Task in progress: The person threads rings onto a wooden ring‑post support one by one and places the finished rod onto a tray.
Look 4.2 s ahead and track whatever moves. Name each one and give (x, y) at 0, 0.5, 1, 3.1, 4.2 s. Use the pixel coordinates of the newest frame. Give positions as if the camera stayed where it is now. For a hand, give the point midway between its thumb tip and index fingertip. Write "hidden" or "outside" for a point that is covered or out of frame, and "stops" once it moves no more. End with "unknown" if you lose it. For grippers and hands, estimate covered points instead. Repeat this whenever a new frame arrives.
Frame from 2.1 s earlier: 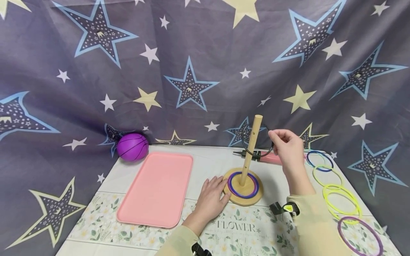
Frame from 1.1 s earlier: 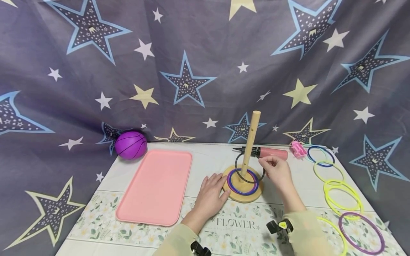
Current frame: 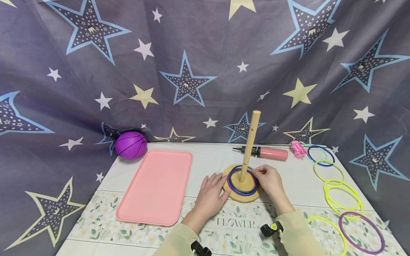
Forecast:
right hand: (250, 171) (250, 171) (256, 168) (307, 201) (307, 211)

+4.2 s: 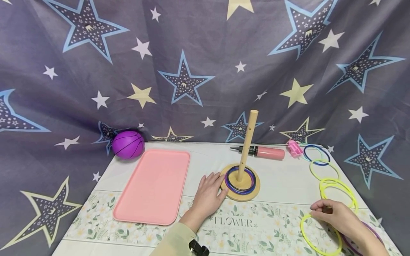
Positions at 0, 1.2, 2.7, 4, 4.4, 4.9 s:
yellow ring: (321, 235) (307, 224) (278, 152) (257, 123) (258, 124) (259, 131)
right hand: (304, 209) (300, 203) (282, 140) (266, 116) (266, 118) (267, 126)

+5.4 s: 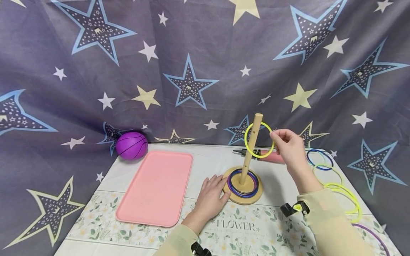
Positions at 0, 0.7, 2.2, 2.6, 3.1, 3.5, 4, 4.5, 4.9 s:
yellow ring: (259, 140) (253, 155) (244, 180) stops
right hand: (266, 134) (259, 149) (249, 175) (251, 174) (254, 173) (262, 172) (281, 177) (306, 186) (325, 198)

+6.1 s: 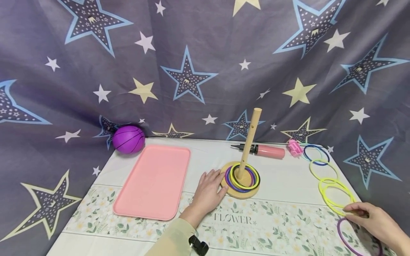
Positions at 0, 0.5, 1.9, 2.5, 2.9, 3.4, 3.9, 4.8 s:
yellow ring: (338, 200) (337, 198) (328, 187) (328, 187) (324, 176) (305, 166) (295, 153) (282, 141)
purple ring: (359, 238) (354, 234) (314, 210) stops
right hand: (337, 214) (335, 214) (313, 197) (315, 190) (318, 178) (310, 163) (305, 150) (296, 137)

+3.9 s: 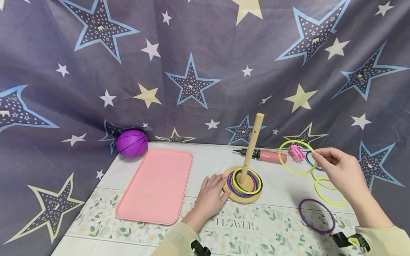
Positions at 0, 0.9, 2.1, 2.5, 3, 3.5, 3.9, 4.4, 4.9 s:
yellow ring: (298, 157) (285, 145) (278, 127) (283, 113) (285, 104) (275, 107) (264, 115) (259, 126) (259, 133)
right hand: (307, 154) (299, 142) (291, 127) (297, 114) (301, 107) (290, 110) (276, 117) (270, 127) (269, 134)

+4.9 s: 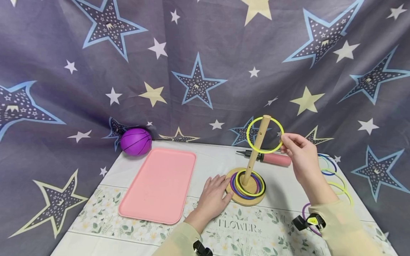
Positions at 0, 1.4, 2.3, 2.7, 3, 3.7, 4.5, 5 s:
yellow ring: (265, 135) (259, 154) (252, 173) (251, 180) (251, 180) stops
right hand: (275, 136) (267, 154) (260, 171) (259, 176) (259, 177) (269, 175) (295, 182) (312, 191)

